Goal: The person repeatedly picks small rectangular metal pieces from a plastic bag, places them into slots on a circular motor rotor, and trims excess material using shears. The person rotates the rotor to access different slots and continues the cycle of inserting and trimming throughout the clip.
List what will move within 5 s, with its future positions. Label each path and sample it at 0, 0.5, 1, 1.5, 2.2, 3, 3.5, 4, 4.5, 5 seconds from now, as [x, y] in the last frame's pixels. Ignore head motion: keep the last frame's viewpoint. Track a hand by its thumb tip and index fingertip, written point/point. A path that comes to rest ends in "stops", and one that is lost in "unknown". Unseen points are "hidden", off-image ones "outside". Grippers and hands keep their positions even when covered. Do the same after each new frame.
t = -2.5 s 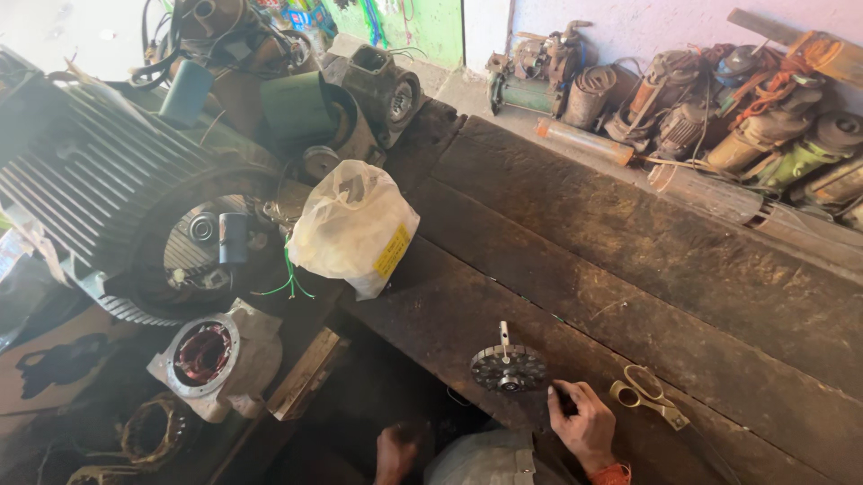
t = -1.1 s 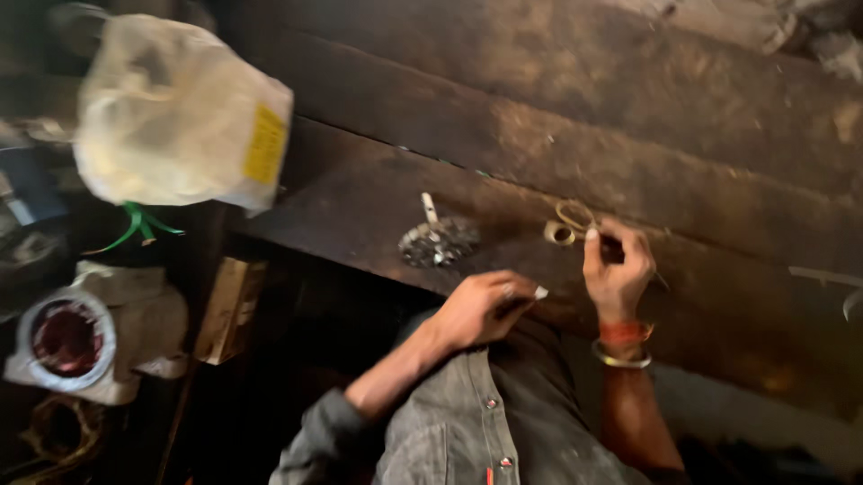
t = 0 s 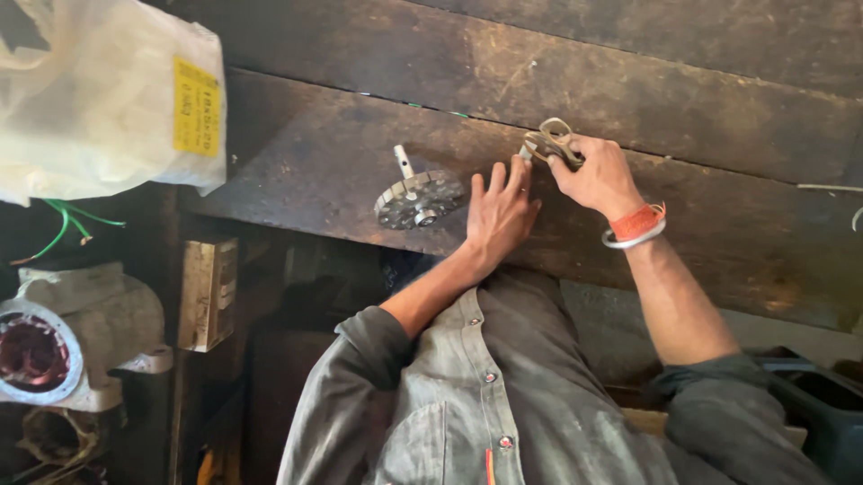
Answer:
brass-handled shears: [564, 150] [556, 171] [554, 159] [587, 138] [567, 148] [552, 170] [551, 172] [573, 149] [618, 158] [618, 158]
small pale rectangular piece: [525, 154] [523, 158] [526, 151] [527, 151] [527, 150] [527, 157] [527, 159] [534, 152] [538, 199] [543, 260]
left hand: [536, 207]/[524, 161] [528, 223]/[517, 173] [536, 211]/[525, 165] [531, 185]/[533, 144] [539, 199]/[527, 162] [542, 218]/[527, 171] [540, 231]/[527, 172] [546, 164]/[534, 171] [558, 161]/[557, 143] [529, 282]/[541, 263]
right hand: [552, 157]/[560, 149] [541, 172]/[542, 170] [555, 158]/[558, 153] [575, 138]/[579, 132] [554, 156]/[560, 150] [548, 178]/[549, 170] [549, 180]/[545, 173] [564, 155]/[565, 136] [554, 197]/[572, 155] [552, 266]/[539, 252]

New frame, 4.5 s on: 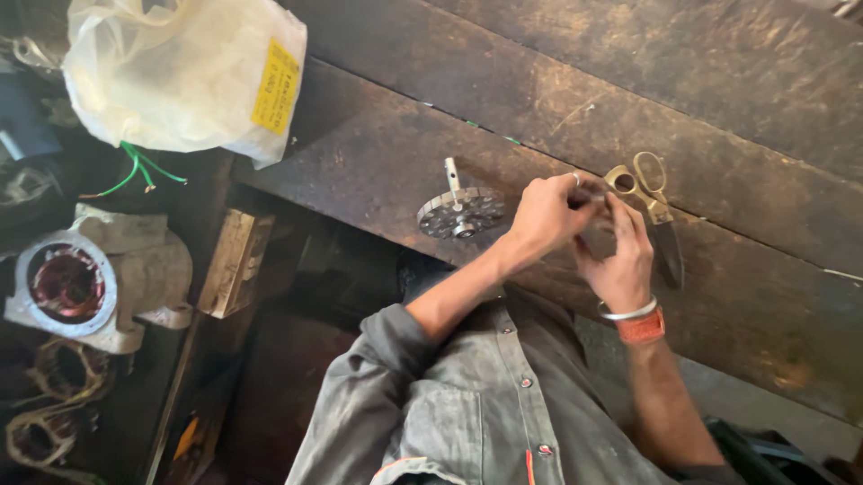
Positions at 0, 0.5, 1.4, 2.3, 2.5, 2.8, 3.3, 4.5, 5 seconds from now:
slotted circular motor rotor with shaft: [460, 212] [460, 212] [476, 205] [464, 198] [466, 198] [466, 199] [469, 199] [468, 203] [497, 238]
small pale rectangular piece: [566, 234] [563, 294] [514, 213] hidden hidden hidden [474, 199] hidden hidden
left hand: [593, 202]/[595, 185] [546, 312]/[561, 296] [480, 182]/[478, 177] [448, 192]/[462, 177] [450, 192]/[464, 177] [450, 192]/[464, 178] [449, 194]/[463, 179] [444, 199]/[459, 189] [494, 253]/[489, 226]
right hand: [583, 235]/[609, 199] [571, 302]/[560, 286] [513, 216]/[523, 211] [470, 201]/[478, 192] [474, 198]/[478, 191] [477, 199]/[479, 189] [477, 222]/[488, 194] [470, 214]/[473, 205] [520, 243]/[524, 223]

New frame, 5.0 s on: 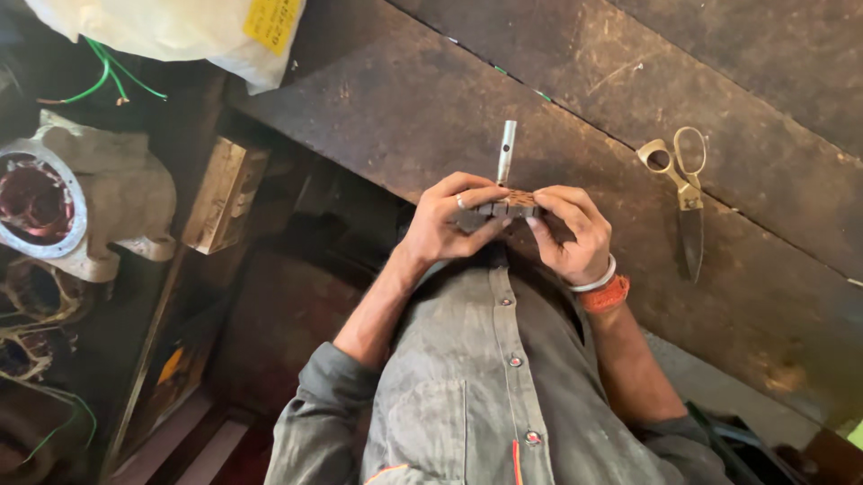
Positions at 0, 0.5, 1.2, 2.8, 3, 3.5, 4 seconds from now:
slotted circular motor rotor with shaft: [508, 203] [499, 215] [502, 212] [474, 165] stops
left hand: [503, 219]/[501, 189] [487, 244]/[492, 215] [493, 236]/[491, 209] unknown
right hand: [532, 212]/[540, 191] [538, 230]/[537, 219] [536, 225]/[541, 212] [505, 178]/[515, 159] [505, 175]/[514, 161] [502, 172]/[511, 158] [509, 175]/[516, 161]

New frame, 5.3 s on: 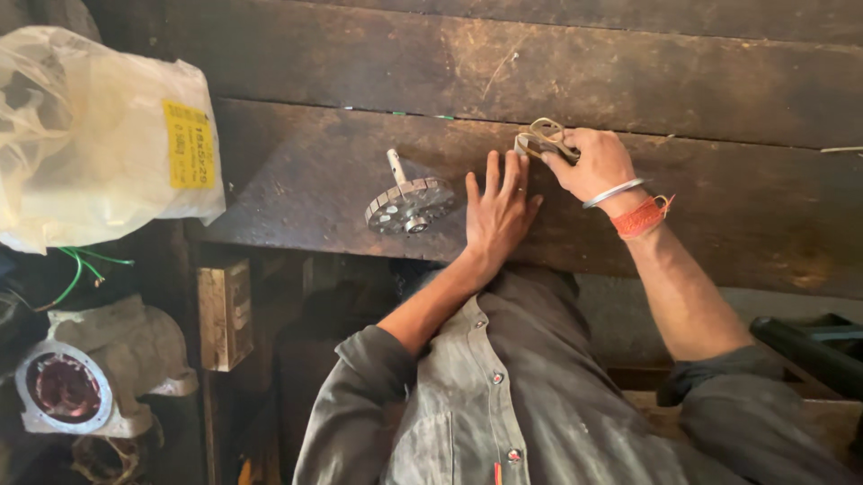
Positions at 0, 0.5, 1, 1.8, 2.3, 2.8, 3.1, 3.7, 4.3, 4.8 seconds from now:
slotted circular motor rotor with shaft: [410, 205] [410, 205] [410, 205] [410, 205] [410, 205] [410, 205] [410, 205] [410, 205] [410, 205] [439, 212]
brass-handled shears: [556, 147] [545, 152] [554, 117] [556, 139] [547, 159] [549, 128] [595, 112] [601, 130] stops
small pale rectangular piece: [520, 148] [521, 145] [522, 143] [523, 140] [526, 144] [524, 143] [530, 164] [544, 210] [561, 272] [483, 222]
left hand: [538, 197]/[521, 154] [548, 208]/[519, 166] [553, 193]/[528, 141] [530, 178]/[523, 149] [531, 199]/[522, 162] [534, 182]/[521, 171] [528, 136]/[523, 127] [548, 198]/[529, 151] [537, 283]/[574, 274] [463, 240]/[464, 210]
right hand: [545, 154]/[550, 140] [544, 158]/[539, 150] [550, 119]/[551, 111] [546, 147]/[554, 135] [547, 164]/[543, 156] [552, 135]/[549, 126] [595, 121]/[603, 90] [555, 212]/[544, 183] [570, 288]/[562, 272] [494, 233]/[491, 220]

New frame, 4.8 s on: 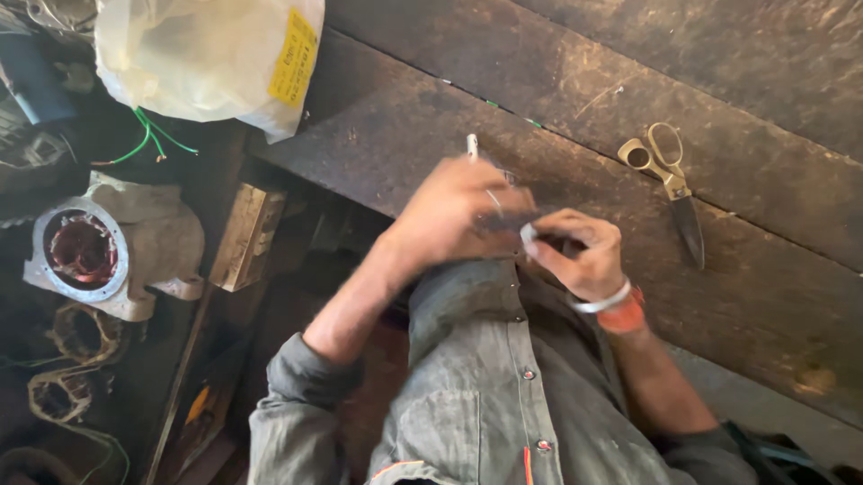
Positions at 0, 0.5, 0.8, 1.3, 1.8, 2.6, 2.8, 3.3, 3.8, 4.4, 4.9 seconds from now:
slotted circular motor rotor with shaft: [499, 209] [482, 186] [478, 185] [473, 185] [475, 185] [478, 188] [477, 187] [491, 227] [496, 235] [495, 230] [478, 191]
small pale rectangular piece: [527, 234] [488, 192] [478, 185] [479, 188] [479, 191] [477, 191] hidden hidden hidden hidden hidden
left hand: [507, 243]/[522, 216] [456, 185]/[467, 175] [452, 190]/[464, 175] [451, 193]/[464, 178] [452, 194]/[467, 179] [453, 196]/[465, 179] [455, 194]/[465, 176] [495, 247]/[487, 219] [501, 259]/[496, 233] [500, 255]/[494, 228] [480, 212]/[470, 167]
right hand: [534, 248]/[535, 235] [488, 199]/[498, 189] [478, 191]/[486, 179] [481, 190]/[485, 182] [472, 203]/[491, 187] [482, 198]/[488, 187] [482, 197]/[488, 186] [521, 237]/[522, 222] [527, 242]/[526, 230] [526, 235]/[525, 222] [511, 184]/[512, 162]

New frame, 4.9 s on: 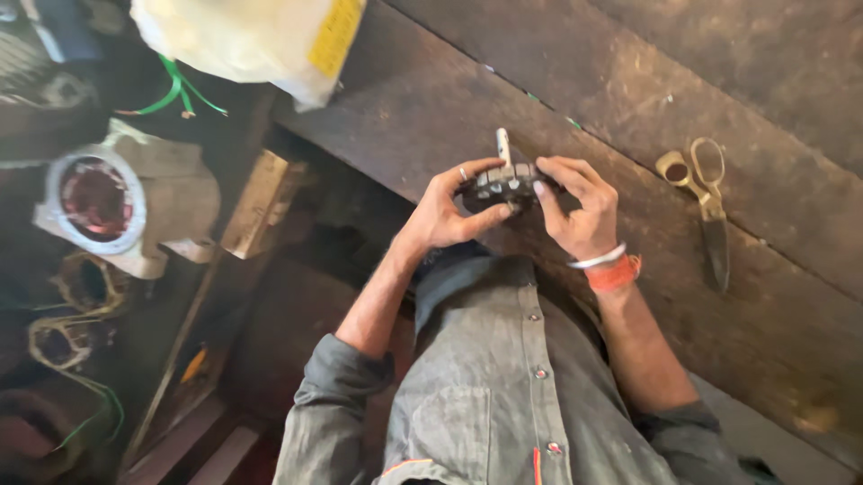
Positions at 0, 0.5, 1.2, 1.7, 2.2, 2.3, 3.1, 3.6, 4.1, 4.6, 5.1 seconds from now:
brass-handled shears: [711, 206] [711, 206] [711, 206] [711, 206] [711, 206] [711, 206] [682, 230] [658, 213] [636, 224] [664, 202] [683, 207]
right hand: [539, 183]/[543, 160] [567, 202]/[570, 192] [578, 205]/[581, 202] [579, 201]/[582, 198] [589, 208]/[593, 205] [633, 211]/[639, 211] [657, 221]/[652, 226] [634, 212]/[644, 208] [617, 229]/[621, 221] [643, 203]/[654, 200] [662, 198]/[677, 193]

